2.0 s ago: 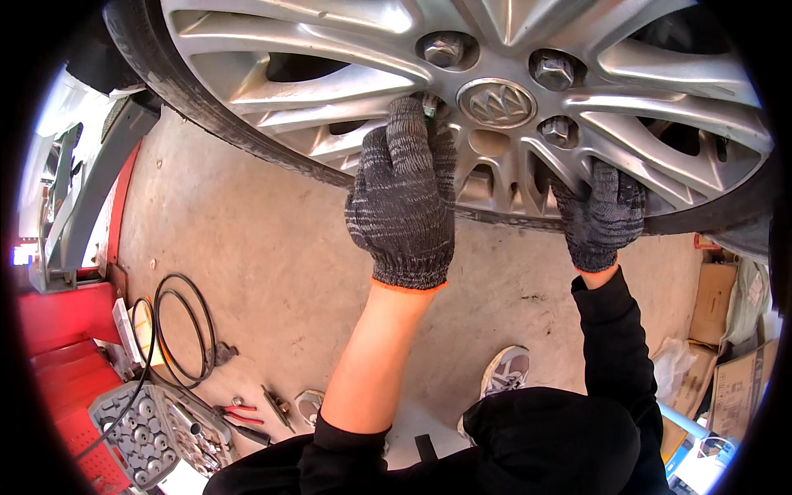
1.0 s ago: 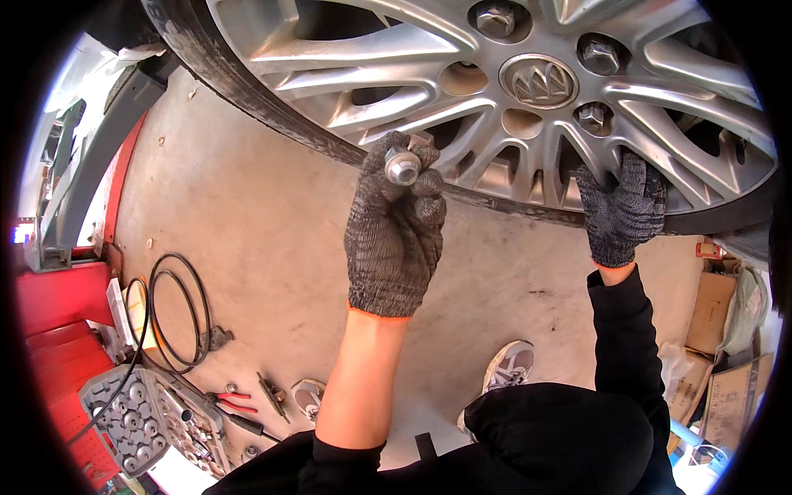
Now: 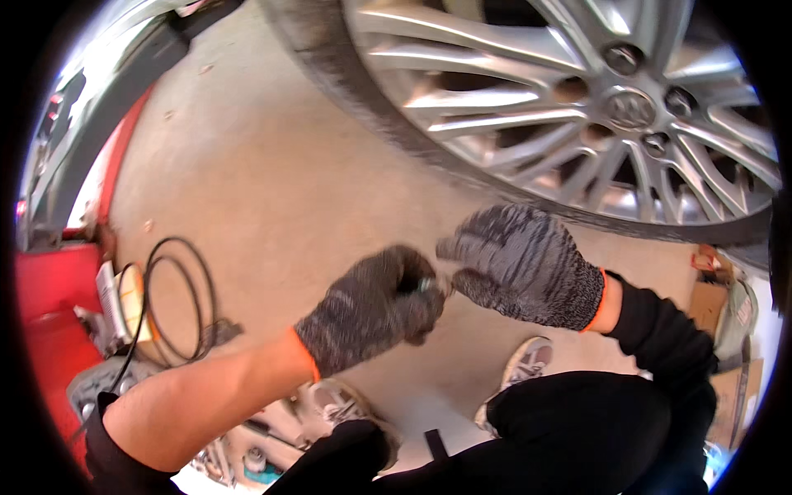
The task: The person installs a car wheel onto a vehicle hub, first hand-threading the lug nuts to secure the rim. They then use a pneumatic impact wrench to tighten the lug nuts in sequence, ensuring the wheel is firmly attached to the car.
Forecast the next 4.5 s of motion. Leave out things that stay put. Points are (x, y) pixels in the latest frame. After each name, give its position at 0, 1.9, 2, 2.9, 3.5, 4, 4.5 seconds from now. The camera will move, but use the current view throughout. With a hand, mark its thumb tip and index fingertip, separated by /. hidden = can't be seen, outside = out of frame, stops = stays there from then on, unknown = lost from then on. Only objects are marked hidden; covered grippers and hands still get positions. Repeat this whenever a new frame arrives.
chrome lug nut: hidden (645, 218) (639, 208) (604, 131) stops
left hand: (438, 300)/(432, 292) (465, 247)/(452, 222) (476, 242)/(462, 211) (554, 157)/(534, 126) (549, 154)/(540, 128) (551, 152)/(542, 116) (550, 153)/(541, 118)
right hand: (476, 273)/(466, 248) (644, 235)/(641, 215) (639, 227)/(637, 209) (600, 141)/(614, 144) (622, 140)/(604, 145) (603, 128)/(601, 147) (598, 126)/(606, 146)

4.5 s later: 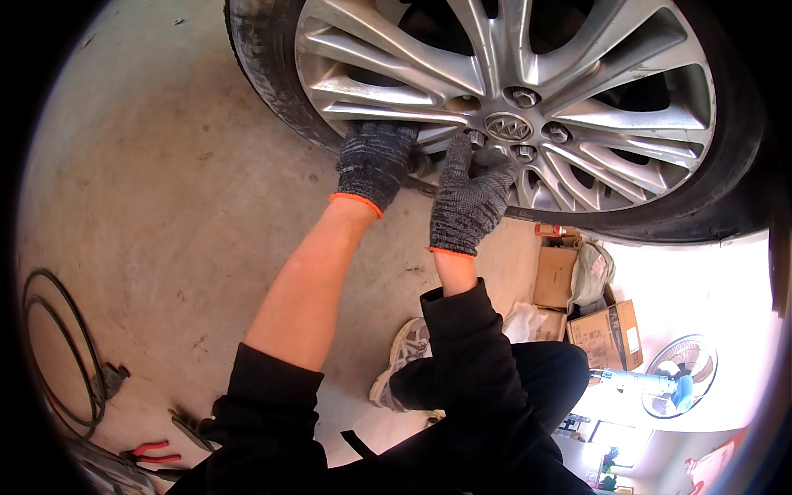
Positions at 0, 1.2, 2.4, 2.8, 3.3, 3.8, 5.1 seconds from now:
right hand: (472, 137)/(473, 151) (475, 143)/(449, 155) (510, 160)/(513, 176) (531, 151)/(518, 170) (533, 152)/(525, 159) (551, 132)/(537, 140) (497, 183)/(512, 166)

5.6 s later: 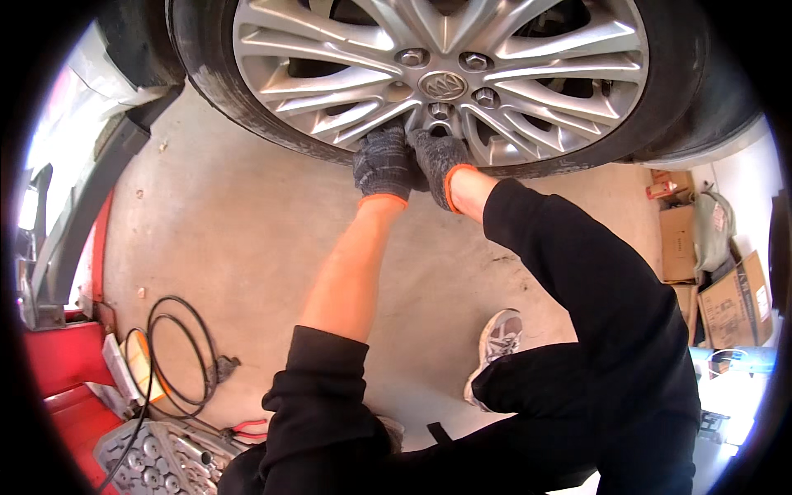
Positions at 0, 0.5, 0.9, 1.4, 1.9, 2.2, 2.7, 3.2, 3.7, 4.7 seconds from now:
green-marked chrome lug nut: hidden hidden (416, 138) (420, 142) (423, 145) (427, 138) (402, 126) (374, 114) (379, 108) (388, 97)
car wheel with silver alloy rim: (442, 84) (431, 88) (426, 89) (436, 86) stops
left hand: (413, 153)/(403, 135) (389, 143)/(381, 146) (437, 109)/(439, 127) (440, 111)/(436, 120) (431, 105)/(442, 114) (434, 109)/(439, 113) (426, 120)/(413, 123) (369, 115)/(382, 112) (391, 95)/(391, 101) (390, 99)/(380, 100)
right hand: (412, 131)/(408, 144) (385, 130)/(382, 140) (404, 124)/(391, 125) (386, 166)/(380, 173) (380, 167)/(378, 171) (385, 165)/(384, 168) (387, 157)/(389, 158) (383, 154)/(388, 154) (376, 149)/(392, 143) (379, 154)/(398, 141)

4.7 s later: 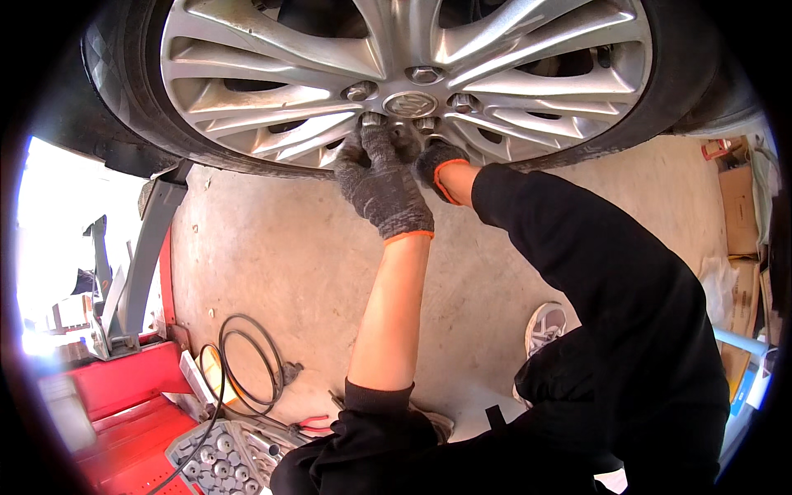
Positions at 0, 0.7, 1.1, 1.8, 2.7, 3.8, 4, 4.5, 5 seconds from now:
left hand: (373, 125)/(366, 125) (383, 125)/(371, 119) (382, 120)/(380, 122) (354, 119)/(363, 116) (373, 122)/(361, 137) (375, 120)/(387, 129) (369, 116)/(388, 120) (368, 119)/(387, 118) (376, 118)/(393, 126)

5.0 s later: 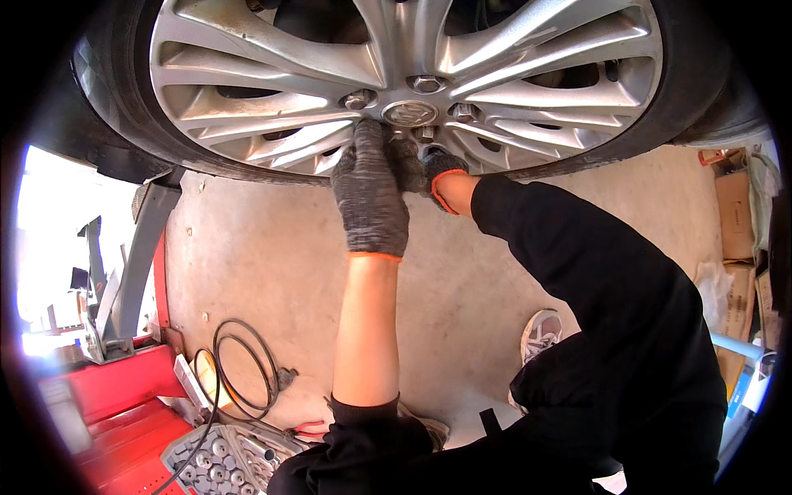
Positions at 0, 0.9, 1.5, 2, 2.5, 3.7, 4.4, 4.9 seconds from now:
left hand: (371, 124)/(389, 132) (357, 129)/(375, 124) (373, 131)/(395, 144) (376, 223)/(366, 218) (350, 465)/(349, 461) outside/(372, 489) (511, 435)/(508, 428) (454, 385)/(437, 372)

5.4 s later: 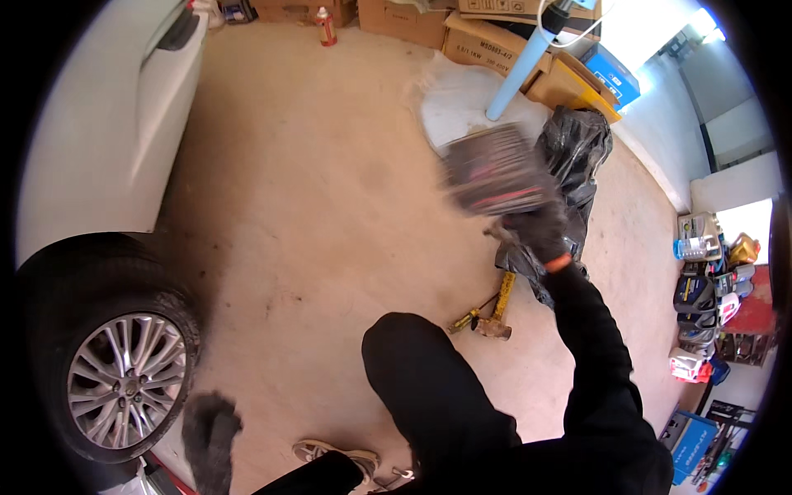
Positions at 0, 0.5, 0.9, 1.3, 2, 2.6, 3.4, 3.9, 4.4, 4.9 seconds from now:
blue cordless impact wrench: (510, 188) (332, 308) (309, 333) (213, 431) outside (201, 474) (206, 476) (217, 484) (205, 484) (225, 490)
black impact socket: hidden hidden hidden (493, 167) (200, 426) (200, 417) (186, 400) (184, 419) (180, 413) (186, 421)
left hand: (229, 419)/(214, 400) (330, 332)/(324, 315) (319, 361)/(314, 347) (256, 443)/(238, 419) (248, 492)/(224, 475) (248, 474)/(225, 452) (251, 472)/(217, 453) (251, 481)/(224, 464) (251, 482)/(224, 463) (262, 484)/(233, 469)
right hand: (511, 206)/(520, 187) (327, 301)/(326, 298) (548, 192)/(552, 185) (488, 199)/(477, 172) (216, 446)/(187, 426) (210, 418)/(180, 410) (204, 418)/(178, 402) (202, 432)/(172, 419) (196, 420)/(173, 409) (200, 428)/(178, 420)

